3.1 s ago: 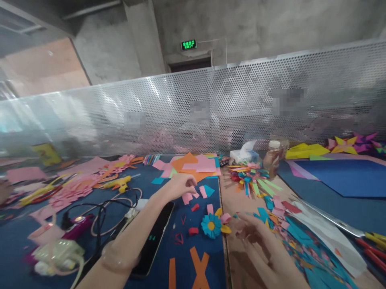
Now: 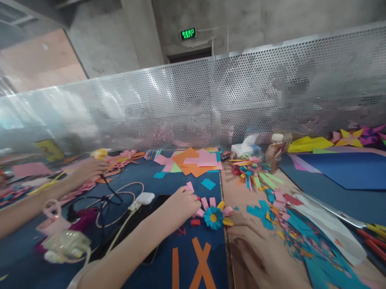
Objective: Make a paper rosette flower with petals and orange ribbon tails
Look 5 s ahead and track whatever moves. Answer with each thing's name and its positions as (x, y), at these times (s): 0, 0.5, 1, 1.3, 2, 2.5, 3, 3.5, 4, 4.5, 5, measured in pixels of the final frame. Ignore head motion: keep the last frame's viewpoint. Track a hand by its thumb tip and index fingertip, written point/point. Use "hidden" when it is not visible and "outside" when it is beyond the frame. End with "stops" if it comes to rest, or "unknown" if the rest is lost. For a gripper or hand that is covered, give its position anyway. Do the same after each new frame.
pink paper loop petal: (186, 190) (186, 190) (186, 190) (186, 190) (186, 190) (186, 190) (186, 190) (186, 190) (186, 193) (184, 192) (194, 219)
left hand: (196, 210)/(194, 211) (195, 199)/(205, 198) (197, 200)/(205, 199) (198, 211)/(202, 206) (194, 211)/(197, 210) (194, 212)/(196, 207) (193, 210)/(196, 207) (192, 209)/(195, 205) (183, 189)/(187, 188) (181, 191)/(182, 193) (189, 216)/(185, 218)
right hand: (245, 241)/(226, 236) (236, 251)/(224, 239) (234, 252)/(219, 222) (234, 255)/(219, 229) (234, 255)/(220, 239) (240, 232)/(226, 215) (236, 238)/(223, 228) (236, 240)/(222, 227) (237, 239)/(222, 225) (239, 236)/(223, 218) (240, 236)/(223, 220)

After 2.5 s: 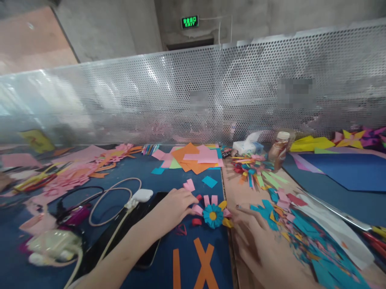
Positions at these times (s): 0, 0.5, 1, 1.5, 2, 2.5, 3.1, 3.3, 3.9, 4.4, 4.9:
pink paper loop petal: (186, 186) (186, 186) (186, 186) (187, 191) (185, 190) (197, 219) (198, 216) (199, 218) (197, 221) stops
left hand: (195, 211)/(198, 206) (194, 209)/(198, 205) (193, 207)/(197, 204) (183, 186)/(188, 185) (182, 188)/(182, 190) (190, 215)/(186, 217) (192, 213)/(190, 216) (192, 215)/(190, 216) (197, 201)/(200, 201) (198, 203)/(197, 208) (197, 207)/(197, 206)
right hand: (245, 234)/(231, 216) (242, 241)/(228, 229) (242, 243)/(226, 229) (243, 241)/(226, 227) (245, 238)/(228, 220) (247, 239)/(228, 222) (247, 243)/(228, 226) (247, 248)/(223, 227) (244, 249)/(221, 226) stops

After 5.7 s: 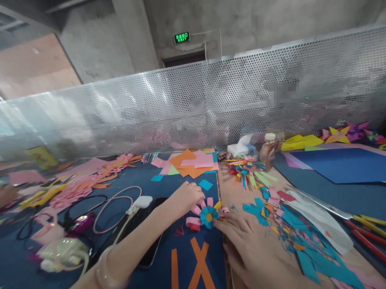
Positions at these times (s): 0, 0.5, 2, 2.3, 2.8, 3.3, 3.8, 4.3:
pink paper loop petal: (189, 190) (189, 190) (225, 230) (226, 241) (226, 231) stops
left hand: (202, 202)/(203, 201) (184, 188)/(192, 186) (201, 209)/(207, 205) (205, 221)/(208, 221) (204, 226)/(209, 226) (204, 223)/(208, 225) stops
right hand: (235, 243)/(214, 224) (234, 243)/(213, 224) (227, 234)/(226, 230) (224, 230)/(218, 217) (222, 228)/(222, 226) (223, 227)/(221, 221) (223, 227)/(221, 224) (225, 232)/(222, 221)

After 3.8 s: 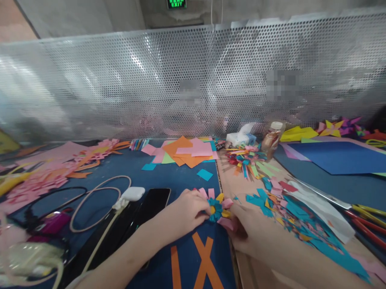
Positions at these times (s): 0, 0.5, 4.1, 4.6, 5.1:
yellow hot glue gun: (10, 182) (10, 182) (10, 182) (59, 152) (189, 71)
pink paper loop petal: (226, 223) (226, 222) (243, 203) stops

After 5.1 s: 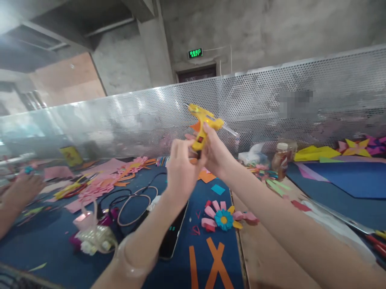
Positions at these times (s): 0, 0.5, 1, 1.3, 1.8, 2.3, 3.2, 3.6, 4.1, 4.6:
yellow hot glue gun: (203, 124) (249, 151) (243, 165) (235, 173) (235, 176) (234, 176) (234, 177) (232, 178) (232, 170) (263, 190)
pink paper loop petal: (216, 206) (216, 206) (204, 172) (200, 166) (202, 167) (202, 167) (200, 166) (199, 165) (192, 161) (212, 195)
left hand: (200, 149)/(195, 143) (214, 202)/(218, 197) (202, 176)/(204, 175) (197, 168)/(198, 167) (198, 169)/(200, 167) (199, 170)/(201, 167) (197, 168)/(198, 166) (194, 167)/(196, 164) (191, 165)/(191, 162) (214, 196)/(209, 198)

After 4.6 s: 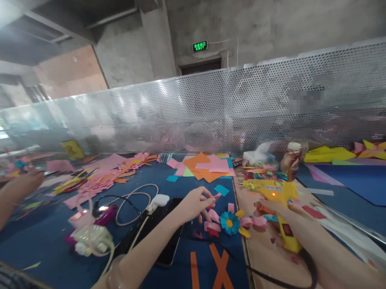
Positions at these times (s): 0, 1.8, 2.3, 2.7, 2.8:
yellow hot glue gun: (277, 197) (234, 210) (235, 211) (237, 206) (238, 206)
pink paper loop petal: (216, 197) (208, 197) stops
right hand: (262, 199)/(259, 216) (235, 225)/(235, 227) (238, 227)/(237, 230) (240, 221)/(240, 220) (241, 220)/(241, 220)

